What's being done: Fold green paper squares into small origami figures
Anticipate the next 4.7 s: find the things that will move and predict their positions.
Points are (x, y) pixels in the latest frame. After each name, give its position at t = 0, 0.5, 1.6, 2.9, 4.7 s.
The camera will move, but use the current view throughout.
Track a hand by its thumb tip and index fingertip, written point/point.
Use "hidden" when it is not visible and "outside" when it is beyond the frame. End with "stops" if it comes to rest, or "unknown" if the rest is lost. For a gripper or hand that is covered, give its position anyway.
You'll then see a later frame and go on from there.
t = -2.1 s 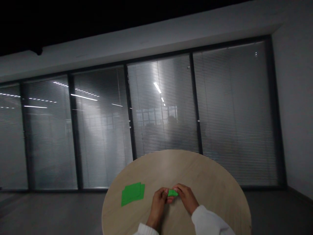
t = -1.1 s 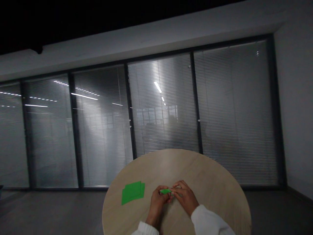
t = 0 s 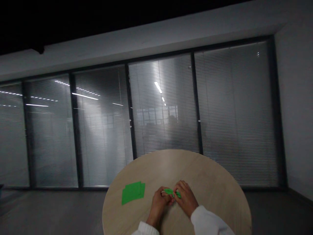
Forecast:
left hand: (175, 195)/(170, 192) (172, 192)/(168, 186) (174, 194)/(169, 185) (174, 191)/(172, 194) (174, 193)/(169, 188)

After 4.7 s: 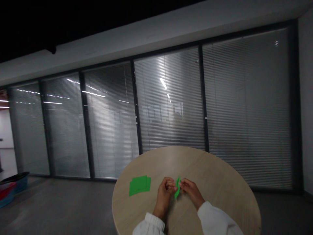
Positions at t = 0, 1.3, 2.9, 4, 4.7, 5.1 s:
folded green origami paper: (178, 188) (180, 190) (175, 195) (178, 191) stops
left hand: (179, 188)/(174, 183) (183, 194)/(180, 196) (178, 189)/(177, 195) (179, 189)/(177, 190) (180, 188)/(177, 189) (178, 185)/(175, 187)
right hand: (179, 183)/(180, 187) (180, 182)/(181, 188) (178, 195)/(175, 193) (178, 186)/(180, 188) unknown

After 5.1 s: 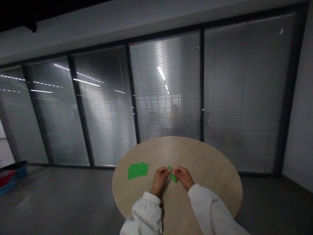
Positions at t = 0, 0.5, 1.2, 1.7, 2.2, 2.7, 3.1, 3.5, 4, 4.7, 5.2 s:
right hand: (171, 172)/(173, 174) (169, 177)/(171, 179) (168, 176)/(171, 181) (170, 173)/(172, 178) (172, 171)/(172, 173) (172, 172)/(174, 175) (173, 172)/(174, 175) (172, 173)/(173, 176) (172, 176)/(171, 172) (172, 170)/(170, 169) (172, 171)/(171, 169)

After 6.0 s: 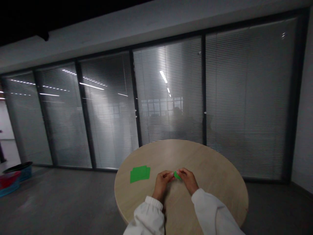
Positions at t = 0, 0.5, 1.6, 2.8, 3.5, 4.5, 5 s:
folded green origami paper: (177, 176) (174, 175) (173, 177) (171, 178) (171, 182) (175, 178) (177, 175)
left hand: (174, 173)/(174, 175) (173, 172)/(172, 176) (177, 177)/(174, 177) (171, 172)/(169, 177) (172, 175)/(173, 173) (179, 181)/(176, 177) (179, 180)/(176, 175)
right hand: (177, 171)/(176, 174) (174, 174)/(175, 172) (172, 183)/(176, 177) (171, 183)/(173, 183) (173, 183)/(170, 182) (178, 172)/(178, 175) (181, 169)/(180, 172)

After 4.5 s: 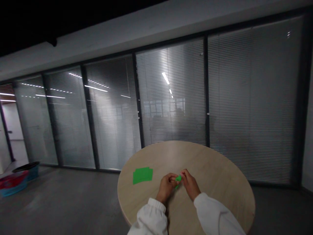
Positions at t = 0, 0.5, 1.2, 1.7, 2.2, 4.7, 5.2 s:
left hand: (182, 183)/(179, 179) (182, 182)/(179, 177) (179, 178)/(180, 179) (175, 175)/(172, 177) (175, 173)/(173, 170) (177, 176)/(177, 177) (174, 175)/(174, 176)
right hand: (181, 174)/(180, 176) (184, 170)/(183, 174) (185, 169)/(184, 174) (180, 173)/(180, 174) (177, 179)/(178, 181) (181, 173)/(182, 178) (177, 180)/(177, 178)

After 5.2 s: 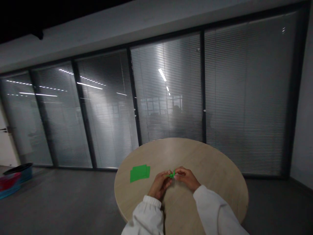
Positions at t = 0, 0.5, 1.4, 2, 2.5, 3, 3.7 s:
left hand: (171, 172)/(171, 173) (173, 174)/(172, 176) (176, 176)/(175, 179) (172, 173)/(172, 177) stops

